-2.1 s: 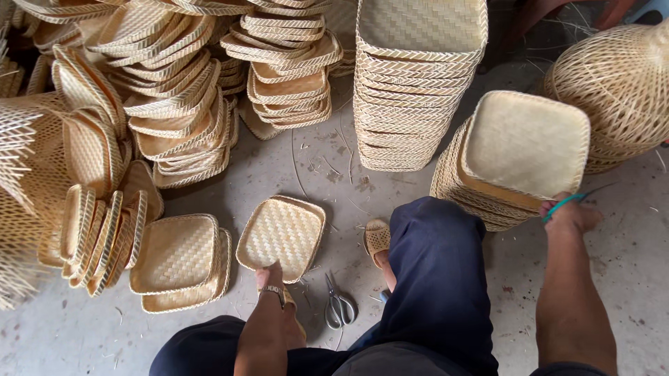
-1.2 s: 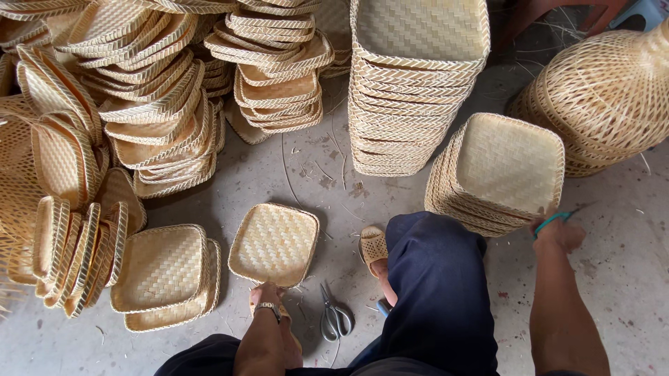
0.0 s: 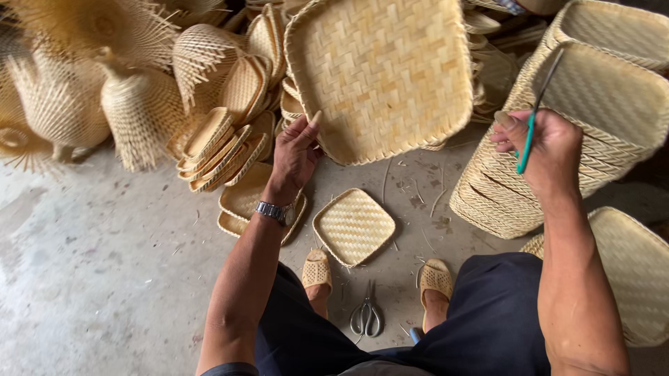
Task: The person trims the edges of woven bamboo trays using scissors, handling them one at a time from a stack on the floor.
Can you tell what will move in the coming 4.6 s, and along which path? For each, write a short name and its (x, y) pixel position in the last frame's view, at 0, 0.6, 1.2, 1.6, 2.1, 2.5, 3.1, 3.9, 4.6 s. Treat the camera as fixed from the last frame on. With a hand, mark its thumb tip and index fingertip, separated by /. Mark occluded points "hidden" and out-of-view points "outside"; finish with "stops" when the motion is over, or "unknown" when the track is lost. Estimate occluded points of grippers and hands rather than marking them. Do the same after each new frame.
green-handled scissors: (534, 113) (500, 117) (497, 124) (504, 125) (375, 164) (386, 152) (373, 188) (363, 185) (408, 156)
square woven bamboo tray: (378, 71) (384, 71) (388, 69) (370, 93) (359, 78) (367, 83) (327, 77) (330, 81) (337, 85)
left hand: (315, 121)/(323, 114) (297, 139)/(304, 122) (288, 130)/(303, 118) (270, 126)/(278, 113) (277, 133)/(295, 133) (293, 134)/(307, 120) (246, 127)/(256, 118) (256, 135)/(268, 119) (246, 132)/(257, 112)
right hand: (505, 120)/(505, 124) (470, 119)/(472, 132) (466, 132)/(469, 141) (478, 131)/(481, 132) (357, 176)/(358, 169) (365, 172)/(365, 165) (363, 213)/(396, 200) (358, 208)/(391, 201) (392, 175)/(429, 173)

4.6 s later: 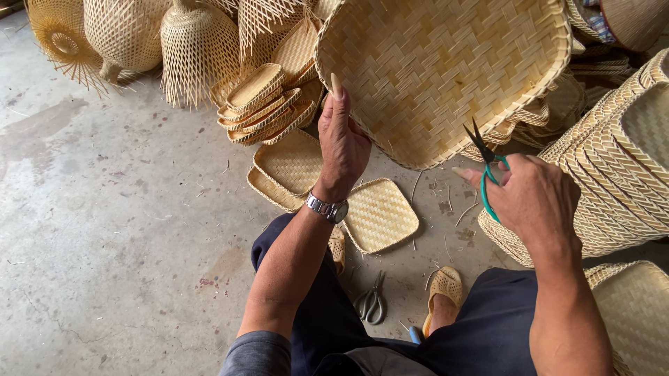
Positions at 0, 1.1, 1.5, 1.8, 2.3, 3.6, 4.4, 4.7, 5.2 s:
green-handled scissors: (488, 159) (411, 225) (433, 190) (428, 187) (427, 186) (480, 154) (482, 162) (565, 141) (591, 142)
square woven bamboo tray: (443, 68) (434, 65) (433, 65) (438, 65) (443, 62) (441, 66) (440, 65) (440, 75) (463, 109)
left hand: (336, 93)/(351, 76) (338, 94)/(354, 85) (339, 93)/(354, 85) (348, 95)/(359, 79) (352, 99)/(363, 78) (331, 93)/(350, 76) (335, 98)/(352, 76) (333, 95)/(348, 87) (361, 97)/(360, 77)
right hand: (465, 174)/(504, 182) (402, 240)/(431, 229) (416, 213)/(452, 211) (412, 203)/(445, 204) (412, 205)/(451, 210) (456, 168)/(503, 189) (462, 172)/(495, 197) (533, 142)/(544, 158) (551, 144)/(557, 161)

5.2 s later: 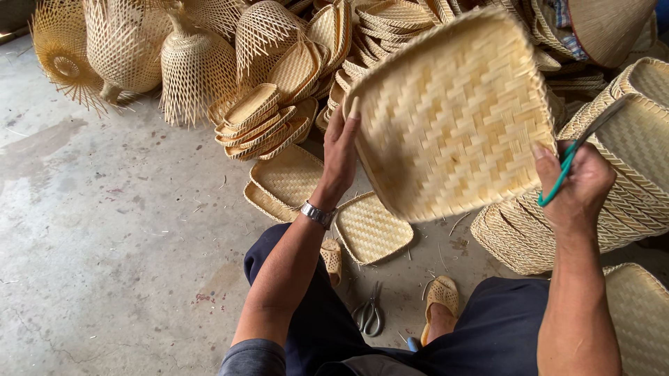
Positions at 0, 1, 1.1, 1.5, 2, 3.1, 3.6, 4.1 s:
green-handled scissors: (573, 149) (486, 160) (485, 161) (486, 167) (482, 176) (538, 186) (539, 187) (547, 185)
square woven bamboo tray: (452, 120) (426, 154) (425, 153) (424, 156) (423, 166) (451, 144) (446, 148) (457, 143)
left hand: (355, 111)/(353, 92) (392, 149)/(401, 125) (393, 149)/(400, 126) (392, 149)/(401, 127) (392, 148)/(398, 131) (354, 119)/(361, 115) (347, 115)/(354, 112) (373, 131)/(364, 103)
right hand: (536, 152)/(543, 168) (465, 185)/(512, 176) (465, 185)/(510, 178) (477, 190)/(514, 184) (477, 194)/(510, 196) (509, 188)/(509, 185) (510, 188)/(510, 188) (517, 188)/(515, 185)

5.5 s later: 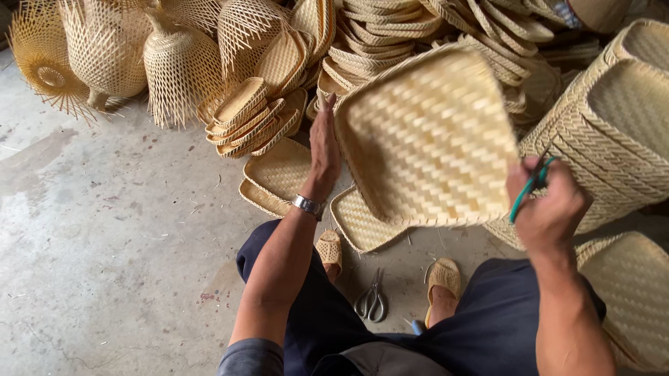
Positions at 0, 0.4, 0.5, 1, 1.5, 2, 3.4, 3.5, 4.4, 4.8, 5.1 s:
green-handled scissors: (534, 180) (584, 169) (592, 161) (469, 211) (599, 241) outside (636, 291) (620, 264) (471, 227) (467, 231) (467, 231)
square woven bamboo tray: (429, 138) (464, 134) (462, 129) (460, 122) (664, 129) outside (649, 292) stops
square woven bamboo tray: (366, 220) (366, 220) (366, 220) (366, 220) (366, 220) (366, 220) (380, 214) (376, 214) (371, 225) (376, 232) (379, 231)
left hand: (323, 111)/(330, 92) (372, 127)/(381, 116) (377, 124)/(385, 111) (379, 114)/(385, 103) (424, 129)/(434, 120) (417, 147)/(415, 143) (386, 197)/(379, 190) (390, 212)/(381, 198) (373, 257)/(376, 252) (361, 281)/(365, 263) (375, 254)/(358, 250)
right hand: (514, 166)/(526, 170) (553, 163)/(556, 170) (561, 165)/(574, 174) (480, 206)/(489, 198) (629, 247)/(636, 259) outside (639, 296)/(652, 302) (616, 269)/(630, 270) (477, 240)/(493, 234) (475, 245)/(491, 238) (474, 244)/(490, 239)

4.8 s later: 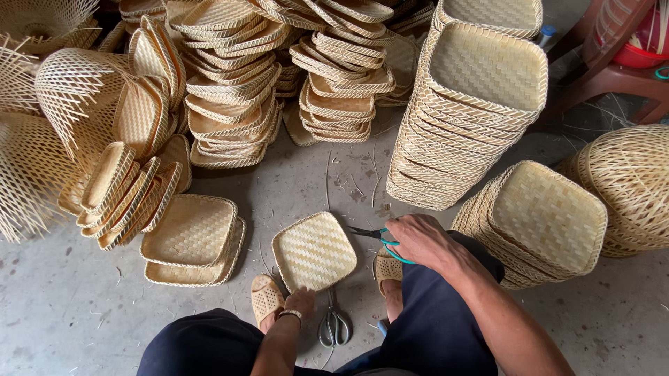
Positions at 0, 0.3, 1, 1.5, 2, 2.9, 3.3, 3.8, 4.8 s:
green-handled scissors: (378, 235) (378, 235) (382, 238) (391, 218) (386, 128) (434, 118) (359, 170) (385, 165) (369, 189)
square woven bamboo tray: (315, 253) (315, 252) (314, 240) (285, 163) (281, 116) (368, 88) (263, 180) (269, 189) (285, 215)
left hand: (316, 312)/(313, 291) (317, 280)/(301, 283) (294, 265)/(291, 268) (260, 199)/(262, 209) (219, 177)/(228, 167) (129, 187)/(131, 177) (146, 186)/(137, 160) (166, 179)/(179, 154) (249, 193)/(201, 158)
right hand: (389, 246)/(401, 233) (389, 245)/(400, 234) (392, 246)/(403, 237) (388, 219)/(402, 217) (361, 141)/(369, 141) (435, 122)/(438, 130) (345, 174)/(355, 169) (364, 166)/(377, 162) (350, 192)/(360, 182)

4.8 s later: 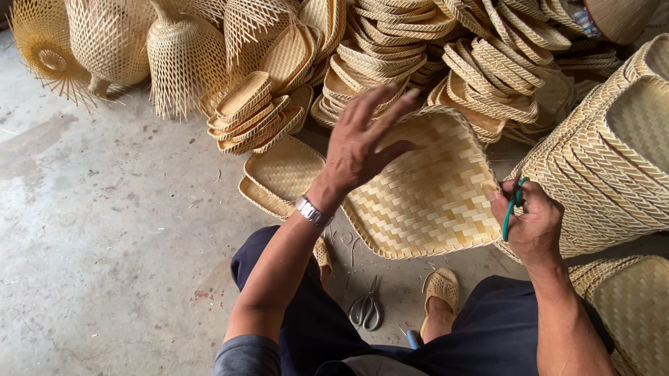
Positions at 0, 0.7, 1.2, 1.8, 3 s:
green-handled scissors: (513, 202) (495, 209) (497, 207) (558, 189) (568, 148)
square woven bamboo tray: (423, 186) (410, 209) (419, 199) (447, 155) (435, 170)
left hand: (413, 151)/(406, 101) (397, 134)/(400, 128) (398, 140)/(391, 111) (365, 145)/(370, 128) (369, 140)/(376, 123)
right hand: (491, 195)/(506, 191) (475, 208)/(487, 201) (487, 201)/(498, 204) (524, 187)/(529, 194) (583, 160)/(600, 173)

